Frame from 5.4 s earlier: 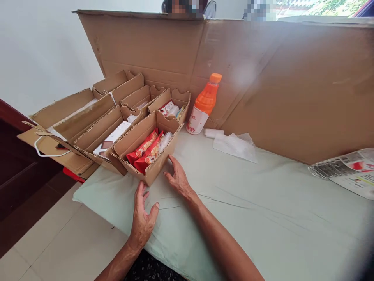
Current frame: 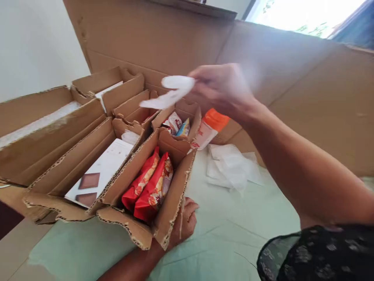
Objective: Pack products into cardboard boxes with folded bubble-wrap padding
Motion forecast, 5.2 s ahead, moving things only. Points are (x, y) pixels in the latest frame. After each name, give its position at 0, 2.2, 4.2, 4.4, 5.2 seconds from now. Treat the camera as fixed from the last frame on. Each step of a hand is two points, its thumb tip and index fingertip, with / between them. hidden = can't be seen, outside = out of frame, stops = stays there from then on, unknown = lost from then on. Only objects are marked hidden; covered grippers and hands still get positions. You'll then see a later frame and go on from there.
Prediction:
large bubble wrap sheet: (38, 125) (197, 100) hidden hidden hidden
bubble wrap strip: hidden hidden (85, 59) (208, 118) hidden
right hand: (192, 88)/(184, 90) (197, 55)/(213, 82) (121, 56)/(114, 62) (231, 111)/(227, 113) (213, 172)/(207, 162)

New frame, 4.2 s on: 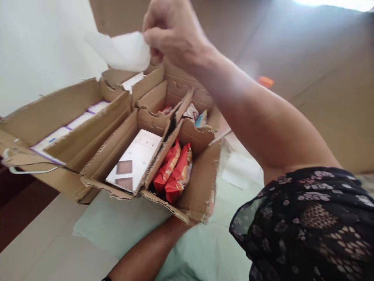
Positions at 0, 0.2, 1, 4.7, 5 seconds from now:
cardboard box with red snack packets: (182, 172) (182, 172) (182, 172) (265, 180) (237, 173)
bubble wrap strip: (120, 51) (235, 110) hidden hidden hidden
right hand: (153, 47)/(147, 53) (262, 101)/(258, 103) (234, 165)/(226, 155) (266, 203)/(258, 197) unknown

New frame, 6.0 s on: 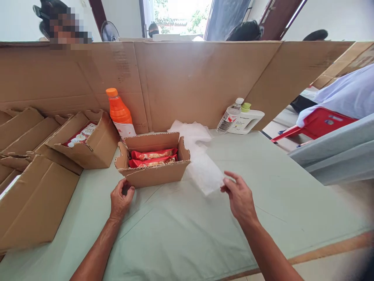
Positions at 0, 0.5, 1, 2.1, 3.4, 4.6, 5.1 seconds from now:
bubble wrap strip: (205, 170) (195, 218) (188, 233) (182, 218) (182, 232) (154, 151) (158, 165)
left hand: (133, 186)/(130, 182) (149, 258)/(155, 235) outside/(181, 277) (171, 248)/(174, 235) (169, 244)/(159, 215) (136, 184)/(143, 181) (134, 187)/(141, 185)
right hand: (224, 175)/(223, 171) (215, 257)/(213, 226) outside/(199, 274) (195, 262)/(189, 251) (191, 244)/(186, 234) (169, 152)/(174, 149) (167, 165)/(179, 165)

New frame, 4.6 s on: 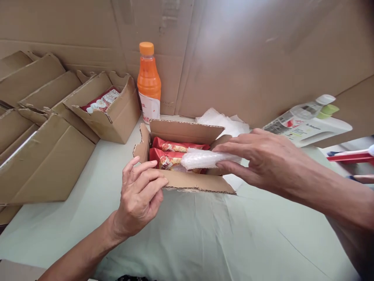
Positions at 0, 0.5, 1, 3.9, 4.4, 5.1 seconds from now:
cardboard box with red snack packets: (184, 158) (183, 158) (185, 152) outside (353, 165) (353, 165)
bubble wrap strip: (207, 159) (188, 166) (193, 165) hidden hidden hidden
left hand: (157, 182)/(167, 183) (153, 184)/(162, 186) (149, 186)/(153, 178) (189, 255)/(198, 247) (187, 253)/(197, 242) (110, 121)/(112, 119)
right hand: (220, 160)/(220, 152) (195, 165)/(210, 170) unknown

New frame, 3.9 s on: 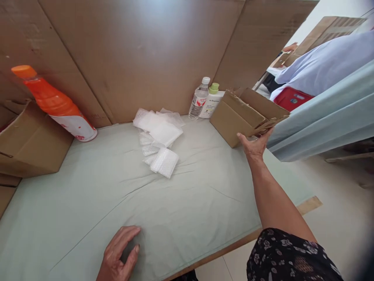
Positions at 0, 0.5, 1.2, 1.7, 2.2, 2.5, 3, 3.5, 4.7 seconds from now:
cardboard box with red snack packets: (245, 116) (236, 118) stops
cardboard box with white and maroon snack bags: (29, 140) (29, 140) (18, 135) outside (17, 210) (80, 158) (75, 159) stops
bubble wrap strip: (165, 162) (165, 162) (165, 162) (165, 162) (165, 162) (160, 154) (149, 136) (162, 201) (154, 204)
left hand: (136, 243)/(141, 231) (128, 243)/(134, 227) (12, 151)/(13, 149) outside (32, 249)/(23, 241) (81, 191)/(73, 184) (84, 193)/(80, 186) (76, 221)/(66, 202) (137, 244)/(138, 248)
right hand: (238, 132)/(261, 124) (154, 172)/(151, 162) (139, 154)/(139, 147) (137, 156)/(137, 150) (101, 215)/(99, 189) (129, 174)/(130, 159) (146, 139)/(148, 139) (179, 199)/(175, 191) (178, 239)/(169, 226)

